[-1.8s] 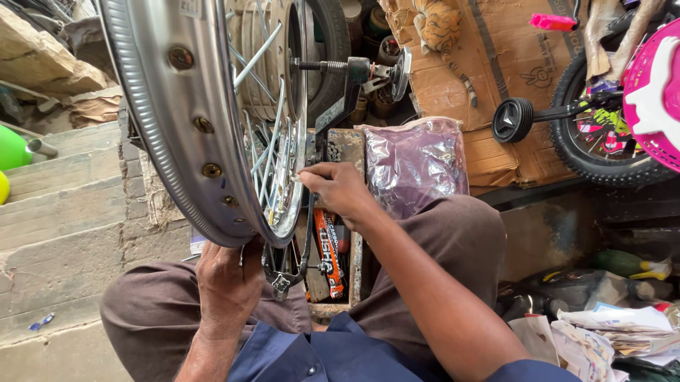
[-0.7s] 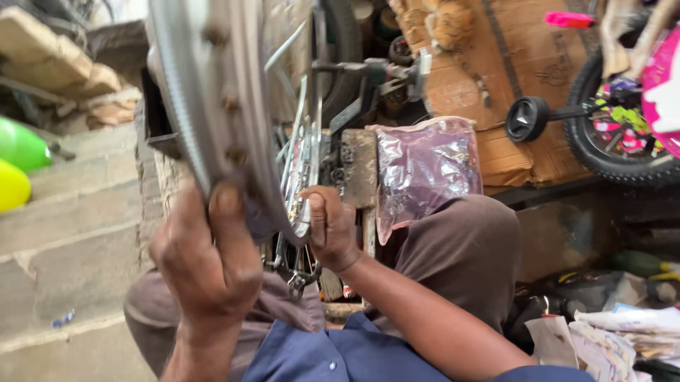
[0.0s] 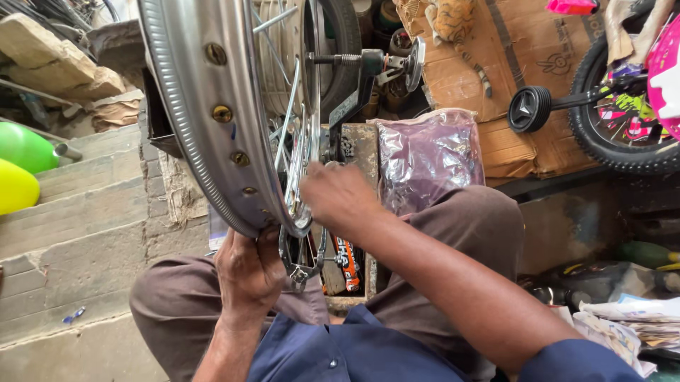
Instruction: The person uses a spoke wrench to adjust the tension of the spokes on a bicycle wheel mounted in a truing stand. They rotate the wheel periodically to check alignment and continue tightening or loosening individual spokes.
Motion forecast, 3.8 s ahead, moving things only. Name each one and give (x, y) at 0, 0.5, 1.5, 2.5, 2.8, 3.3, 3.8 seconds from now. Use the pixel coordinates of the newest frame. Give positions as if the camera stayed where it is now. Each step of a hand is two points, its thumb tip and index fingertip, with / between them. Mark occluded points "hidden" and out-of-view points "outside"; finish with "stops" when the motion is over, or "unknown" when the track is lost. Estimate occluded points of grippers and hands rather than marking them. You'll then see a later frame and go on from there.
chrome spoked wheel: (234, 101) (227, 89) (233, 89) (228, 94) (226, 101) (236, 87) (247, 73)
small metal spoke wrench: (323, 189) (321, 192) hidden hidden (320, 191) (309, 192) hidden
left hand: (266, 226)/(267, 215) (248, 222)/(255, 212) (182, 132)/(212, 151) (221, 189)/(238, 193) (259, 224)/(262, 215) (247, 196)/(262, 204) outside
right hand: (316, 193)/(320, 196) (324, 203)/(319, 193) (274, 196)/(252, 199) (287, 212)/(277, 216) (328, 194)/(324, 187) (302, 199)/(304, 185) (319, 177)/(311, 180)

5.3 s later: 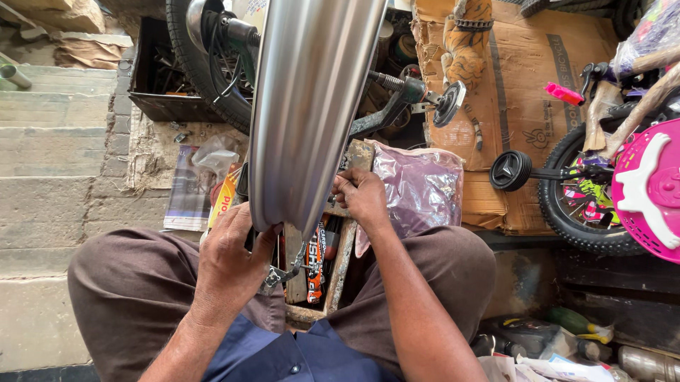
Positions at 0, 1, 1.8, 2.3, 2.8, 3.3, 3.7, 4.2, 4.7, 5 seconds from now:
chrome spoked wheel: (310, 111) (308, 117) (300, 120) (230, 87) (226, 86) (241, 78) (238, 72) (241, 74) (246, 67) (248, 68)
small metal spoke wrench: hidden hidden (326, 173) (319, 178) (296, 197) (304, 205) (283, 203) (305, 212) (279, 203) (308, 200)
left hand: (273, 226)/(268, 209) (276, 228)/(273, 228) (275, 182)/(260, 174) (263, 157)/(274, 143) (270, 192)/(277, 155) (272, 179)/(275, 149) (267, 168)/(281, 172) (273, 172)/(276, 156) (270, 166)/(285, 167) (263, 163)/(271, 146)
right hand: (335, 178)/(335, 180) (333, 178)/(334, 181) (331, 178)/(333, 182) (326, 181)/(329, 183) (308, 208)/(307, 196) (321, 200)/(312, 184) (304, 190)/(298, 169) (318, 214)/(322, 200) (314, 181)/(304, 167) (329, 188)/(321, 175)

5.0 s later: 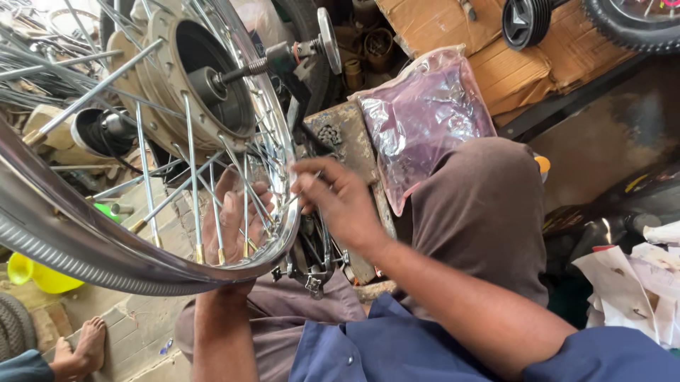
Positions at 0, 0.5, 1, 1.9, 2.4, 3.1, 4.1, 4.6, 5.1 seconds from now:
chrome spoked wheel: (154, 127) (151, 136) (155, 131) (143, 128) (151, 136) (264, 101) (238, 122) (230, 127) (227, 129)
small metal spoke wrench: (292, 199) (290, 203) (292, 199) (282, 194) (363, 163) hidden hidden hidden hidden
left hand: (224, 197)/(235, 171) (232, 195)/(255, 193) (190, 214)/(227, 176) (193, 197)/(222, 174) (6, 88)/(45, 122) (284, 247)/(268, 236) (271, 239)/(257, 223) (271, 241)/(258, 224) (265, 243)/(263, 234)
right hand: (303, 177)/(292, 167) (297, 183)/(289, 176) (314, 167)/(297, 161) (295, 153)/(284, 153) (363, 135)/(352, 137) (338, 150)/(338, 149) (330, 151)/(334, 150) stops

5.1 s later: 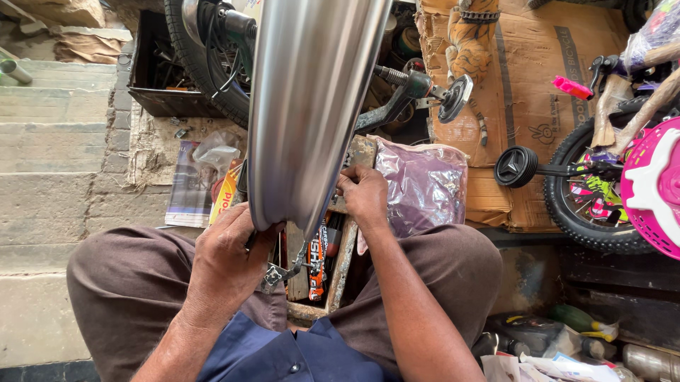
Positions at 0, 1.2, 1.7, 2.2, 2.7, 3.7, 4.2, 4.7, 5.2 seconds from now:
chrome spoked wheel: (310, 111) (307, 118) (288, 112) (242, 98) (251, 89) (258, 91) (243, 87) (239, 85) (260, 78)
small metal spoke wrench: hidden hidden (328, 171) (325, 175) (324, 185) (284, 209) (319, 193) (283, 203) (323, 185)
left hand: (273, 224)/(274, 214) (289, 193)/(263, 169) (279, 225)/(276, 213) (257, 232)/(261, 219) (229, 232)/(234, 214) (237, 226)/(240, 218) (232, 230)/(236, 220) (220, 236)/(222, 224) (211, 212)/(214, 214)
right hand: (336, 175)/(338, 176) (331, 178)/(338, 180) (329, 180)/(336, 182) (323, 181)/(333, 184) (336, 170)/(332, 160) (298, 200)/(298, 189) (345, 185)/(332, 176) (315, 178)/(309, 163) (341, 170)/(332, 162)

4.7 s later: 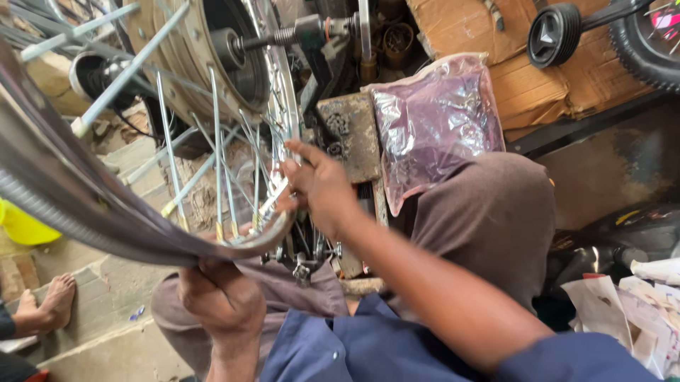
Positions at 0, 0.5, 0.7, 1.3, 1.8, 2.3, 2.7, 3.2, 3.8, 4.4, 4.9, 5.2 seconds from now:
chrome spoked wheel: (159, 111) (157, 99) (150, 108) (128, 107) (168, 125) (274, 95) (280, 95) (264, 101) (253, 105) (248, 107) (246, 109) (242, 110)
small metal spoke wrench: (274, 197) (310, 161) (287, 181) (293, 167) (339, 126) hidden hidden hidden hidden hidden hidden hidden
left hand: (213, 256)/(220, 242) (174, 246)/(195, 241) (168, 236)/(183, 230) (150, 217)/(162, 207) (148, 193)/(169, 188) (291, 230)/(274, 218) (288, 228)/(275, 223) (274, 221)/(268, 213) (271, 223)/(260, 206) (269, 225)/(256, 206) (268, 225)/(259, 212) (263, 225)/(258, 215)
right hand: (290, 160)/(284, 147) (319, 137)/(309, 133) (304, 167)/(293, 157) (298, 136)/(294, 129) (341, 136)/(337, 130) (335, 143)/(341, 144) (334, 143)/(342, 146) (332, 143)/(340, 146) stops

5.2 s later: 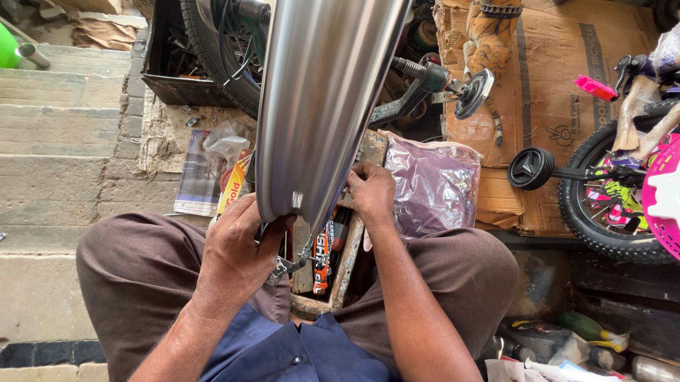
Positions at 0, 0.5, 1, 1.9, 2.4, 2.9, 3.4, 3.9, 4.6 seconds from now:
chrome spoked wheel: (325, 111) (327, 114) (318, 112) (306, 106) (258, 94) (257, 80) (251, 80) (244, 81) (251, 75)
small metal spoke wrench: hidden hidden hidden (337, 164) (335, 167) (339, 177) (307, 194) (331, 173) (322, 201)
left hand: (285, 216)/(284, 204) (280, 217)/(283, 211) (289, 244)/(234, 168) (290, 210)/(285, 201) (271, 220)/(280, 207) (253, 220)/(255, 203) (246, 222)/(245, 206) (249, 221)/(250, 212) (248, 216)/(245, 211)
right hand: (344, 169)/(346, 176) (346, 171)/(347, 177) (336, 172)/(346, 179) (335, 171)/(347, 179) (334, 173)/(343, 178) (350, 166)/(354, 153) (321, 185)/(315, 178) (356, 168)/(345, 154) (340, 189)/(328, 176)

